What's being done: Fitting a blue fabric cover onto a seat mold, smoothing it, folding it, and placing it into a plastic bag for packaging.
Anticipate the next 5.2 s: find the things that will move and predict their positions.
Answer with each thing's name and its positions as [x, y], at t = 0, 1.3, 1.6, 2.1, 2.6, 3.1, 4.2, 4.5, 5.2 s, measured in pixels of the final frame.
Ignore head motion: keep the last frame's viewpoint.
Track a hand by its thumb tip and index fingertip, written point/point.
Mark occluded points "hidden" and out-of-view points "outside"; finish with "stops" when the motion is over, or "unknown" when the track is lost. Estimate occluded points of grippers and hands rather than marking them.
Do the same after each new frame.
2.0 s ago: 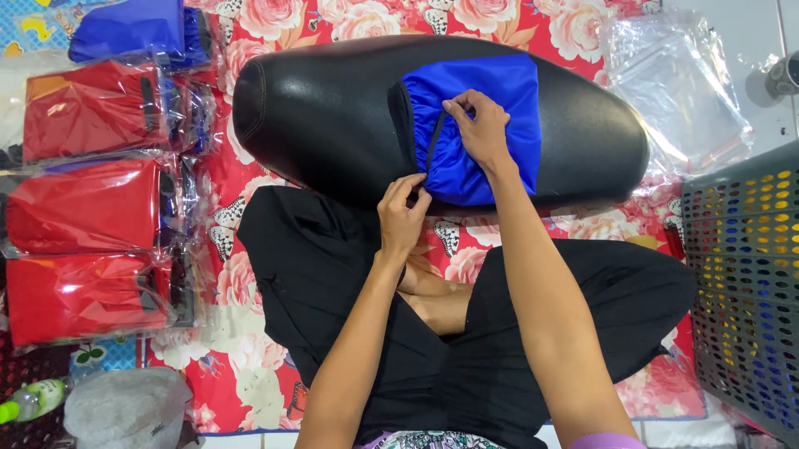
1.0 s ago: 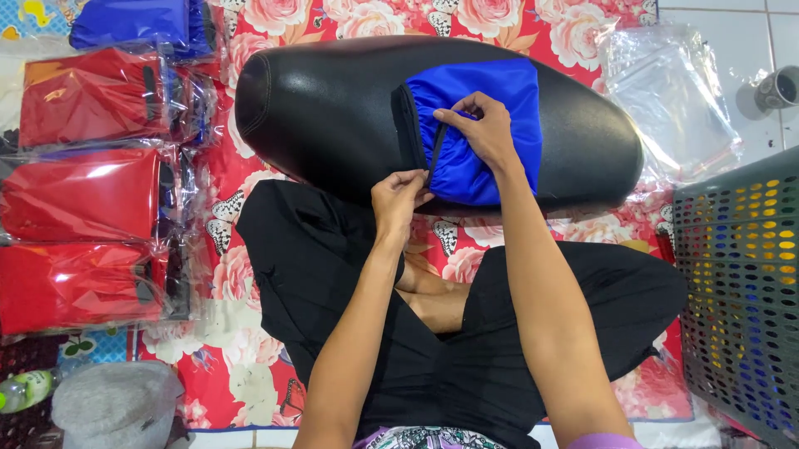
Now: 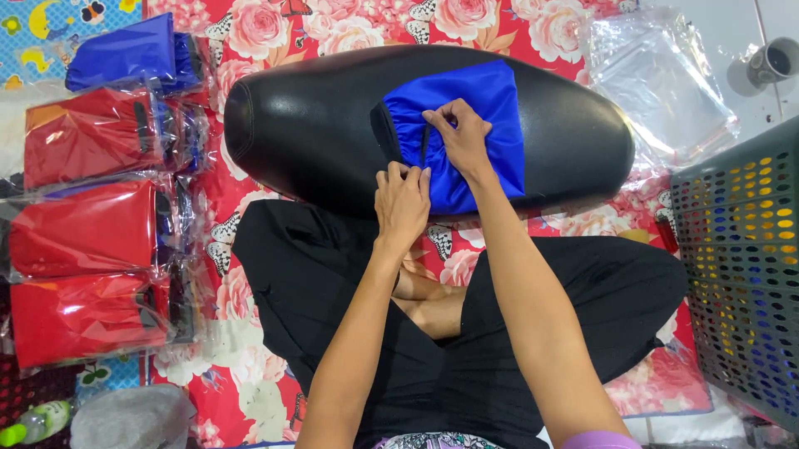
left hand: [427, 170]/[420, 179] [430, 213]/[441, 159] [430, 189]/[438, 160] [415, 127]/[410, 128] [421, 105]/[411, 113] [442, 105]/[423, 107] [438, 109]/[424, 108] [437, 111]/[423, 108] [429, 101]/[412, 97]
right hand: [425, 112]/[436, 120] [492, 213]/[472, 179] [484, 205]/[477, 182] [505, 126]/[506, 131] [509, 105]/[507, 105] [509, 107]/[523, 107] [514, 119]/[526, 105] [483, 110]/[498, 84] [451, 130]/[463, 99]

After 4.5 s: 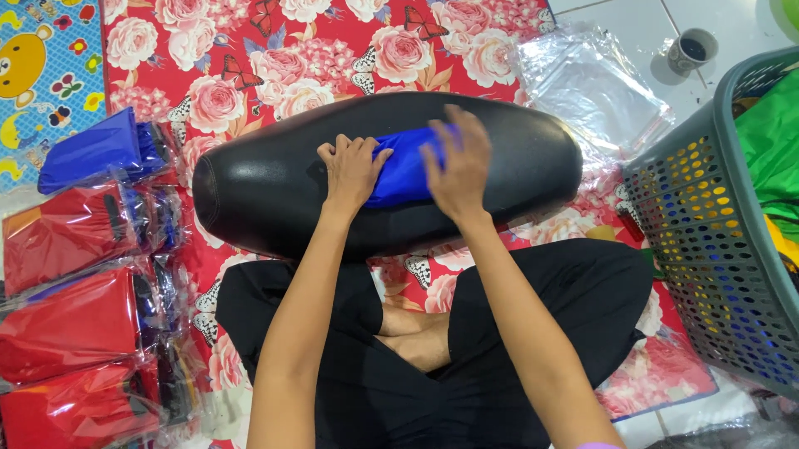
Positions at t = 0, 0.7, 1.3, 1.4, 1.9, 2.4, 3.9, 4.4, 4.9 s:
blue fabric seat cover: [407, 167] [407, 164] [411, 162] [412, 162] [424, 168] [425, 167] [404, 171] [409, 168] [417, 167]
left hand: [388, 150]/[375, 149] [379, 143]/[363, 142] [423, 156]/[410, 129] [417, 155]/[410, 129] [420, 158]/[420, 132] [419, 158]/[419, 133] [376, 162]/[350, 137] [371, 174]/[356, 156] [373, 170]/[368, 154]
right hand: [425, 144]/[433, 120] [402, 166]/[409, 136] [407, 167]/[411, 137] [413, 166]/[412, 138] [471, 130]/[466, 116] [473, 118]/[470, 112] [426, 159]/[430, 127] [445, 157]/[459, 125] [459, 149]/[484, 127]

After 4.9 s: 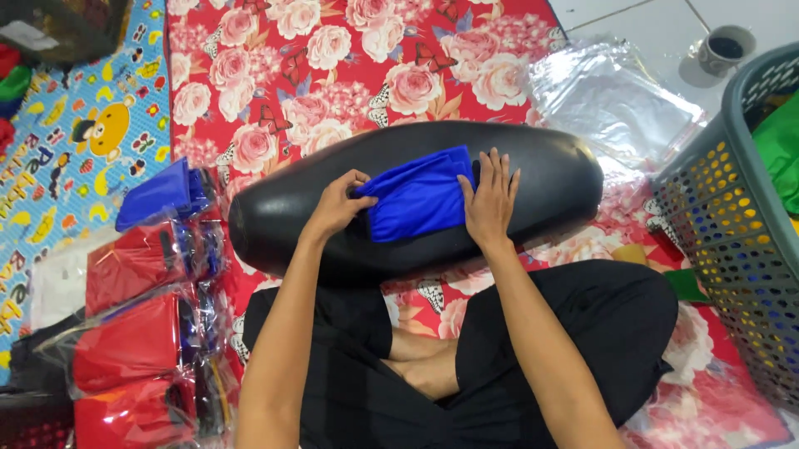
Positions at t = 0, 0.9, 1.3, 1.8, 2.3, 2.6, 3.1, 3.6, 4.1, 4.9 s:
blue fabric seat cover: [418, 196] [424, 173] [401, 186] [405, 185] [406, 185] [411, 185] [412, 183] [416, 189] [415, 188] [422, 193]
left hand: [375, 201]/[371, 186] [425, 238]/[429, 234] [401, 211]/[391, 207] [400, 215]/[394, 216] [402, 216]/[398, 217] [403, 219]/[404, 220] [360, 168]/[359, 157] [369, 152]/[370, 161] [365, 155]/[367, 160] [431, 137]/[409, 127]
right hand: [459, 176]/[482, 153] [436, 184]/[438, 195] [418, 194]/[415, 199] [409, 201]/[435, 200] [426, 206]/[432, 205] [429, 208]/[429, 211] [436, 208]/[437, 210] [436, 211]/[437, 214] [434, 211]/[439, 216] [434, 213]/[439, 221]

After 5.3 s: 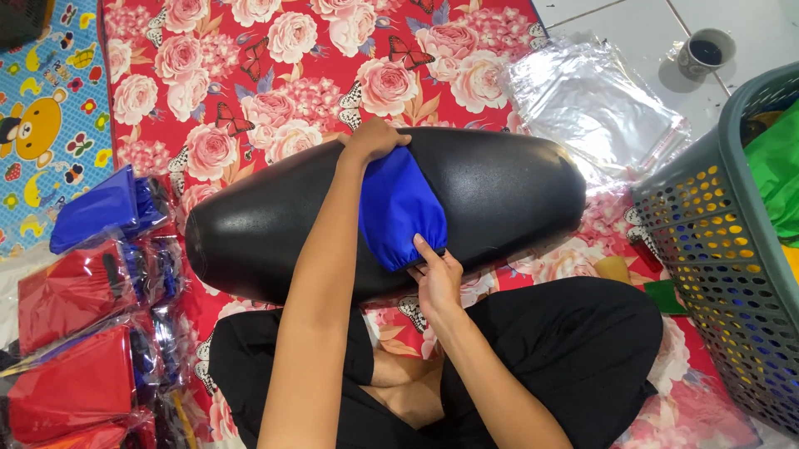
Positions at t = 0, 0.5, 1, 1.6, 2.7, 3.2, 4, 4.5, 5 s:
blue fabric seat cover: [402, 208] [397, 203] [382, 205] [361, 211] [383, 214] stops
left hand: [413, 144]/[391, 138] [357, 133]/[348, 127] [395, 243]/[381, 251] [389, 252]/[343, 220] [403, 249]/[367, 218] [399, 246]/[364, 219] [404, 248]/[370, 223] [406, 249]/[371, 224] [407, 251]/[379, 230]
right hand: [413, 232]/[417, 239] [417, 232]/[418, 236] [398, 242]/[403, 239] [357, 209]/[362, 177] [350, 167]/[359, 161] [347, 155]/[353, 153] [341, 183]/[342, 160] [379, 167]/[389, 135] [352, 237]/[347, 201]

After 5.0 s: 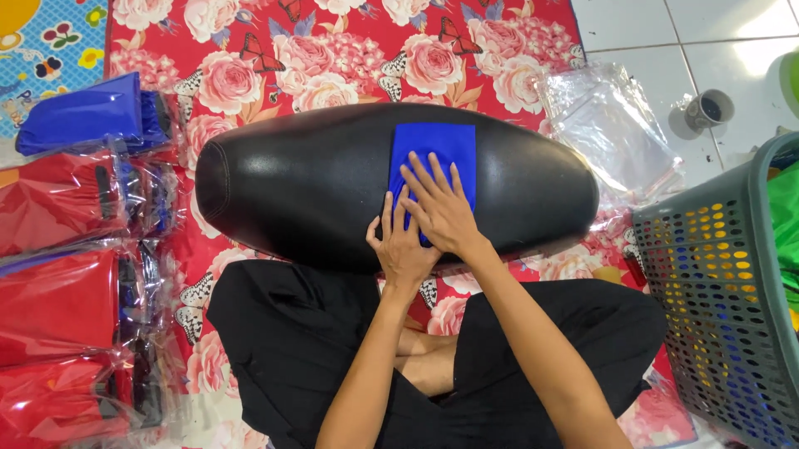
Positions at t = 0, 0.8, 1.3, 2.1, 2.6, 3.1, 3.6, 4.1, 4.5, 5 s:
clear plastic bag: hidden hidden hidden [620, 140] [624, 143] [620, 142] [618, 142] [635, 139] [670, 114] [538, 124]
left hand: [446, 228]/[424, 202] [454, 227]/[426, 194] [434, 226]/[410, 200] [329, 234]/[322, 236] [333, 235]/[327, 237] [338, 235]/[330, 235] [338, 235]/[330, 235] [337, 235]/[328, 235] [339, 234]/[331, 233] [399, 245]/[399, 215]
right hand: [400, 203]/[400, 167] [445, 143]/[455, 115] [601, 178]/[618, 165] [605, 170]/[606, 171] [628, 162]/[626, 159] [595, 168]/[601, 165] [616, 162]/[617, 161] [701, 141]/[700, 142] [721, 125]/[712, 128] [495, 172]/[501, 177]

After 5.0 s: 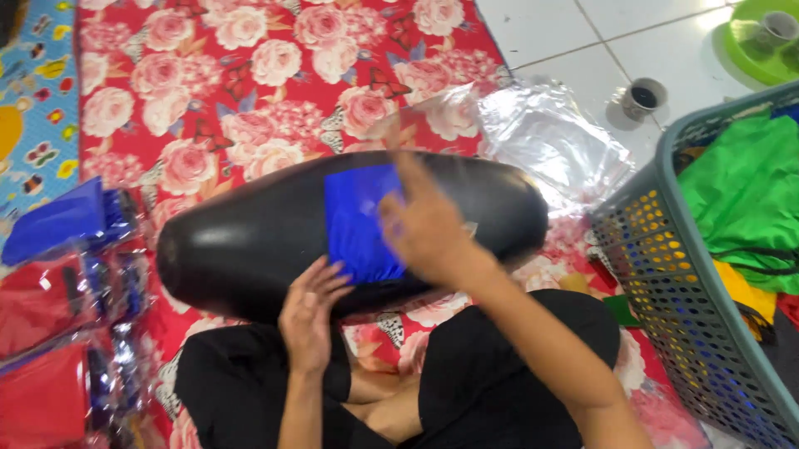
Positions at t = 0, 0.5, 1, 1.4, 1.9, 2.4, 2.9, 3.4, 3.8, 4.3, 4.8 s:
clear plastic bag: [424, 156] [253, 276] [212, 311] [202, 315] [249, 292] [300, 288] [278, 306] [256, 345] [248, 359] [270, 376] [227, 301]
left hand: [313, 294]/[321, 262] [230, 312]/[241, 278] [114, 360]/[132, 320] [105, 374]/[122, 330] [275, 380]/[277, 360] [278, 371]/[276, 353] [300, 380]/[257, 361] [257, 386]/[262, 373] [217, 377]/[222, 370] [271, 408]/[263, 410] [203, 380]/[172, 385]
right hand: [379, 210]/[390, 213] [293, 322]/[287, 293] [341, 299]/[346, 291] [301, 374]/[290, 313] [318, 332]/[314, 319] [343, 316]/[346, 306] [309, 340]/[320, 343] [239, 445]/[222, 407] [323, 370]/[349, 365] [303, 338]/[295, 286] [237, 285]/[222, 231]

